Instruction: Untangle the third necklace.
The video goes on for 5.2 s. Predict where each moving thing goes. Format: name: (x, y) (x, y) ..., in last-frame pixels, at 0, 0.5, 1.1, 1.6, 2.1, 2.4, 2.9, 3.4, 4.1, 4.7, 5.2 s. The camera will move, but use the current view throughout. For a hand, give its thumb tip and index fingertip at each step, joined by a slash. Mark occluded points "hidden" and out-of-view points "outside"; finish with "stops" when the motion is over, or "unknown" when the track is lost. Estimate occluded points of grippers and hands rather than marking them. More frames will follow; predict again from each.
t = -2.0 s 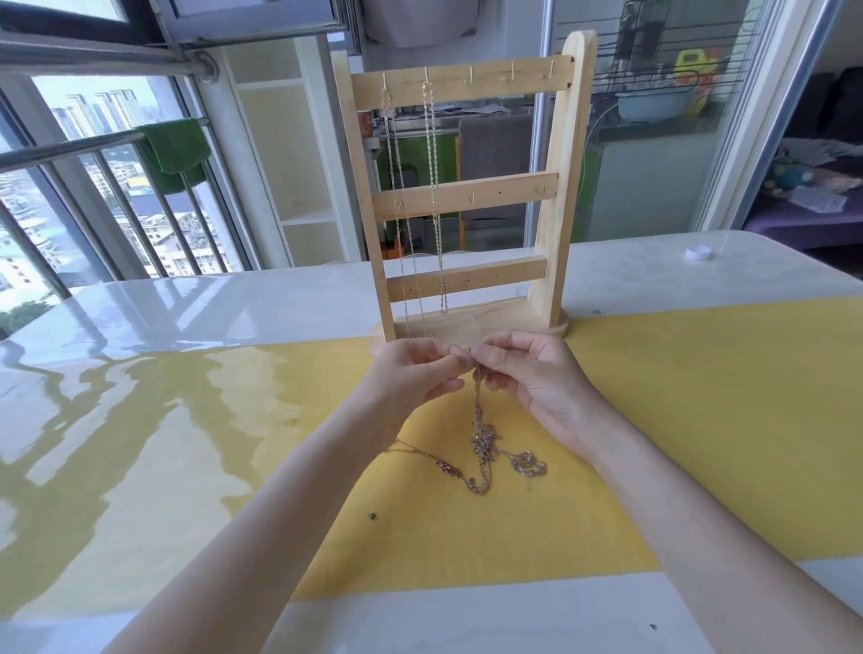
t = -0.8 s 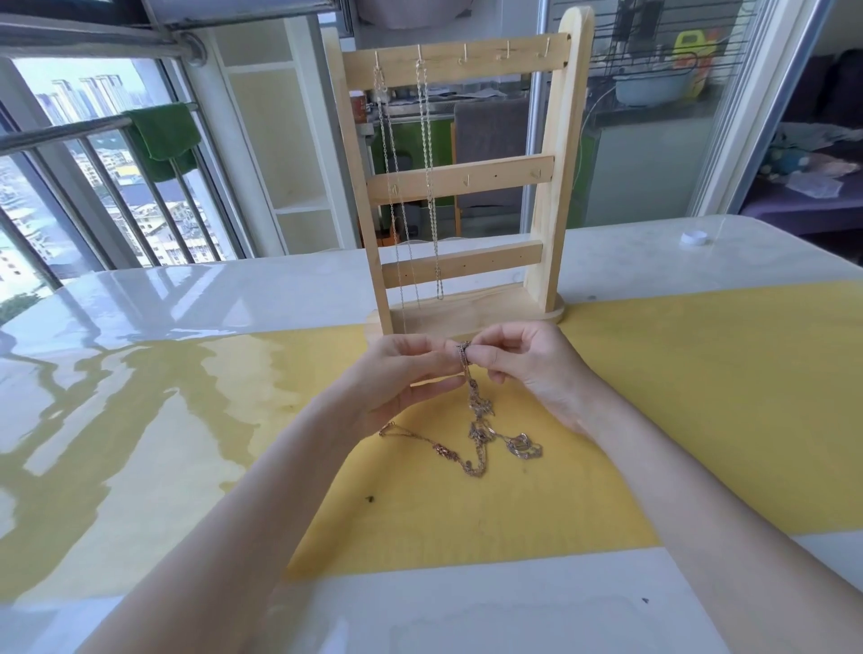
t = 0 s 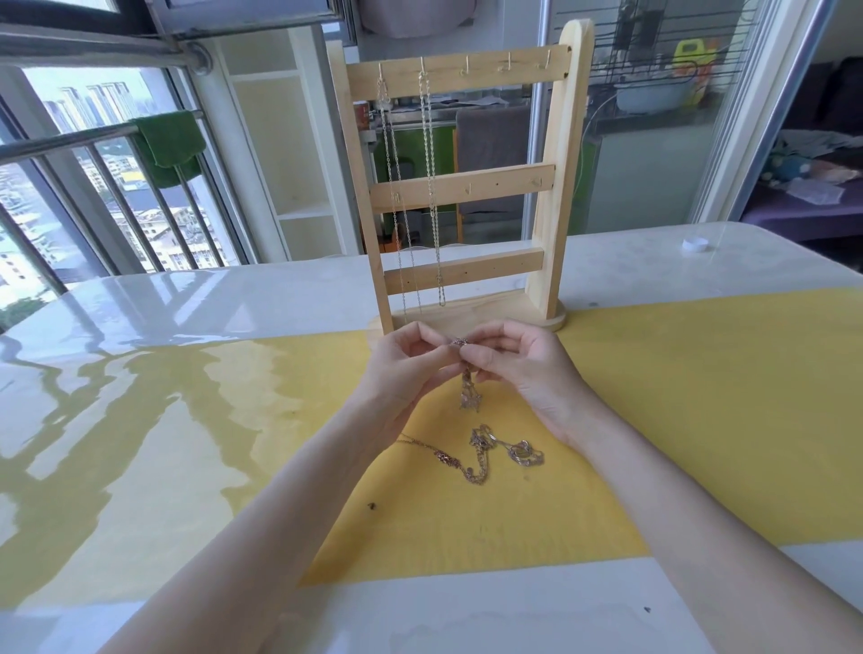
thin metal chain necklace with pendant: (467, 379) (471, 381) (496, 369) (490, 385) (496, 373) (468, 378) (479, 395) (480, 395) (478, 389) (464, 378) (465, 384)
left hand: (463, 348)/(445, 350) (467, 349)/(454, 340) (459, 341)/(445, 327) (455, 336)/(455, 338) (440, 344)/(447, 338) (436, 324)/(432, 321) (443, 322)/(437, 314) (464, 350)/(464, 361) (454, 338)/(457, 356) (455, 331)/(459, 348) (458, 337)/(458, 346)
right hand: (462, 351)/(464, 343) (463, 348)/(466, 349) (473, 342)/(479, 334) (462, 358)/(459, 354) (488, 333)/(492, 352) (462, 364)/(461, 368) (466, 351)/(464, 351) (464, 363)/(459, 354) (466, 347)/(467, 344) (472, 338)/(487, 329) (465, 349)/(483, 321)

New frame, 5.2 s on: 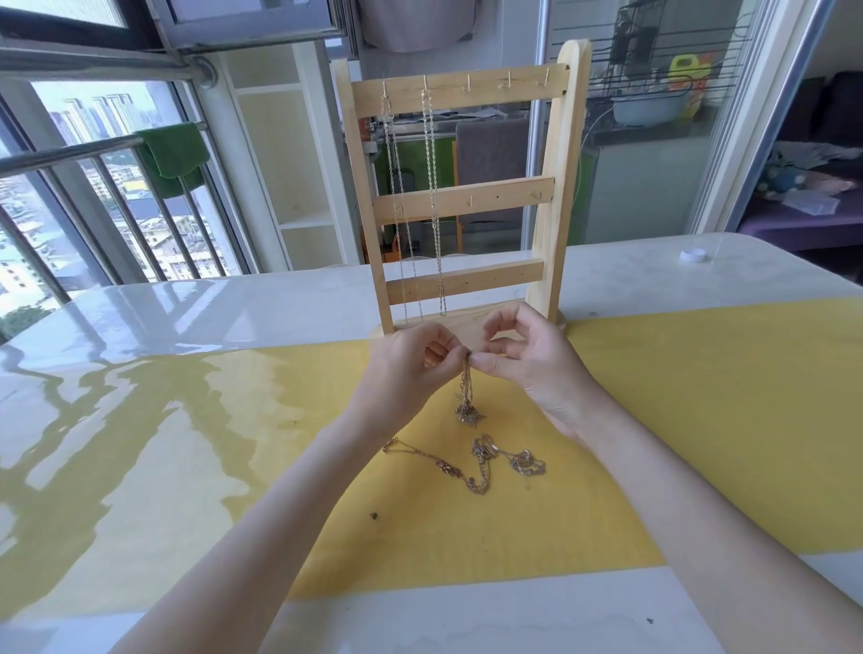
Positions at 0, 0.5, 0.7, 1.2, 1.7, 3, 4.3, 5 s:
thin metal chain necklace with pendant: (467, 394) (471, 395) (475, 397) (481, 380) (470, 372) (460, 360) (465, 358) (475, 371)
left hand: (460, 346)/(460, 356) (467, 348)/(472, 361) (469, 363)/(472, 376) (439, 335)/(450, 352) (437, 327)/(448, 330) (458, 347)/(471, 342) (456, 346)/(458, 352) (430, 327)/(429, 327)
right hand: (467, 359)/(485, 331) (469, 363)/(487, 328) (473, 368)/(487, 336) (492, 360)/(501, 333) (475, 361)/(467, 344) (464, 357)/(463, 350) (470, 362)/(468, 361) (482, 355)/(478, 347)

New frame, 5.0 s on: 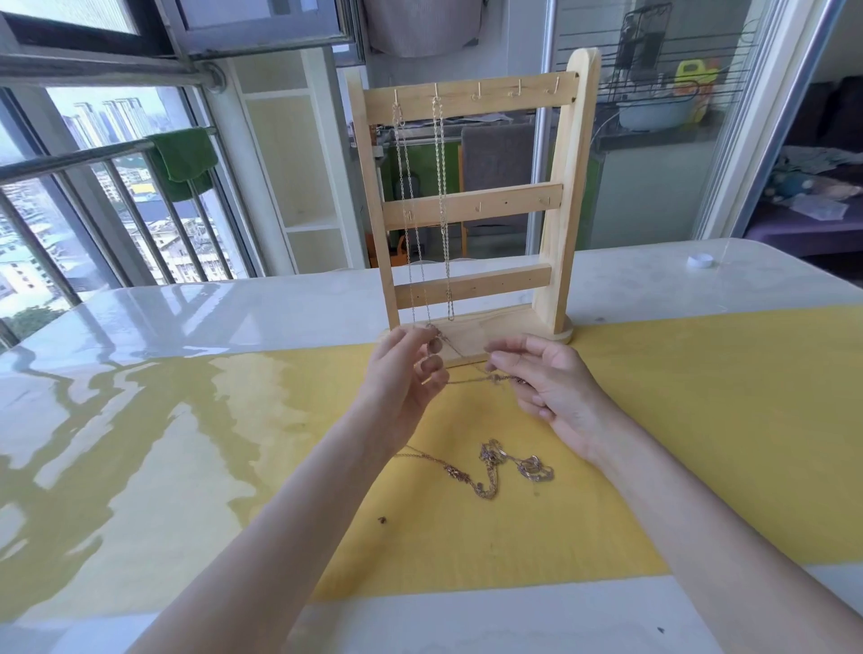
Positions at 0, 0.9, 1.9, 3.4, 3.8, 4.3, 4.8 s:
thin metal chain necklace with pendant: (483, 376) (492, 377) (479, 384) (472, 402) (473, 399) (476, 402) (487, 394)
left hand: (438, 332)/(437, 332) (488, 378)/(486, 379) (466, 355)/(473, 367) (476, 380)/(471, 391) (464, 368)/(468, 383) (467, 372)/(467, 384) (476, 366)/(477, 381)
right hand: (490, 360)/(485, 352) (487, 363)/(485, 370) (485, 352)/(485, 345) (477, 387)/(474, 388) (471, 375)/(475, 372) (474, 383)/(485, 390) (492, 366)/(504, 377)

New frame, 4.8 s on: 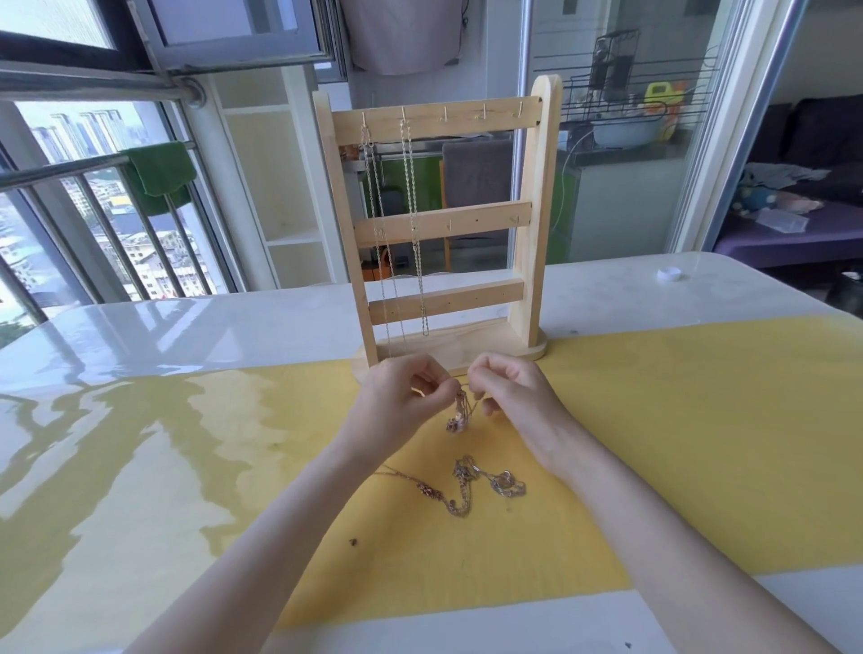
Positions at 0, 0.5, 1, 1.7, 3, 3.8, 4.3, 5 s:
thin metal chain necklace with pendant: (460, 410) (460, 409) (471, 419) (467, 419) (460, 433) (464, 416) (471, 416) (472, 391)
left hand: (449, 382)/(449, 397) (449, 372)/(446, 391) (459, 391)/(458, 406) (461, 395)/(457, 398) (461, 415)/(459, 426) (452, 398)/(445, 381) (447, 374)/(437, 368) (472, 396)/(478, 384)
right hand: (464, 382)/(476, 393) (453, 375)/(448, 375) (458, 397)/(460, 400) (453, 397)/(464, 405) (459, 415)/(466, 422) (462, 393)/(477, 373) (451, 377)/(457, 357) (467, 359)/(463, 356)

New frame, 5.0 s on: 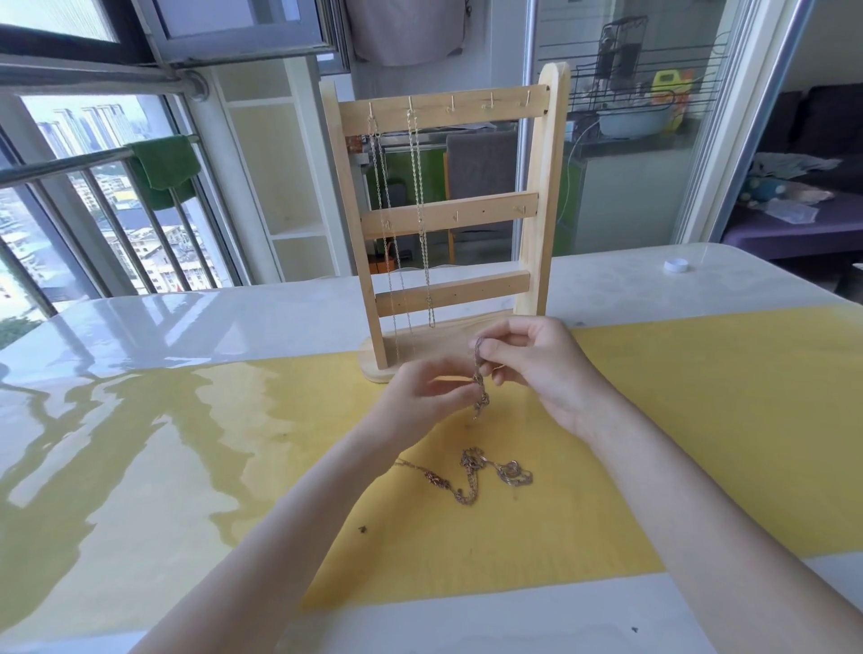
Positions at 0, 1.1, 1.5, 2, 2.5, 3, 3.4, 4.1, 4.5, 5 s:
thin metal chain necklace with pendant: (479, 382) (452, 369) (459, 373) (464, 337) (465, 373) (464, 384) (466, 390) (467, 407) (467, 410) (474, 415)
left hand: (479, 387)/(485, 375) (415, 347)/(441, 349) (416, 339)/(443, 336) (408, 360)/(416, 361) (447, 340)/(459, 332) (445, 325)/(462, 319) (458, 351)/(466, 347) (466, 392)/(468, 385) (456, 390)/(461, 384) (470, 404)/(477, 400)
right hand: (474, 350)/(470, 347) (458, 384)/(465, 389) (434, 400)/(437, 334) (537, 331)/(512, 308) (457, 354)/(443, 353) (457, 344)/(457, 344) (468, 354)/(464, 354) (469, 388)/(474, 392) (463, 390)/(469, 372) (481, 411)/(483, 378)

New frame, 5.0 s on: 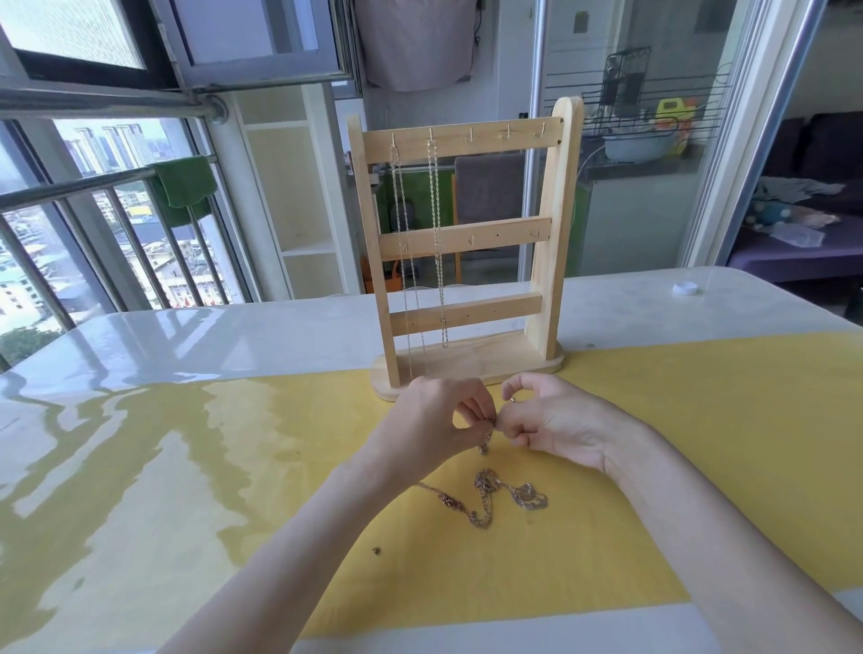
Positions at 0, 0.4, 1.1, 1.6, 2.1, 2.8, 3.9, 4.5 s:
thin metal chain necklace with pendant: (487, 436) (489, 435) (490, 438) (474, 452) (483, 439) (480, 436) stops
left hand: (483, 425)/(491, 420) (488, 428)/(494, 424) (484, 420)/(486, 424) (488, 458)/(488, 441) (477, 423)/(478, 426) (473, 412)/(470, 391) (483, 415)/(475, 386) (479, 397)/(469, 378)
right hand: (494, 431)/(496, 398) (485, 425)/(498, 399) (486, 434)/(497, 401) (471, 447)/(481, 412) (479, 430)/(494, 399) (478, 418)/(469, 378) (485, 419)/(474, 376) (482, 404)/(479, 374)

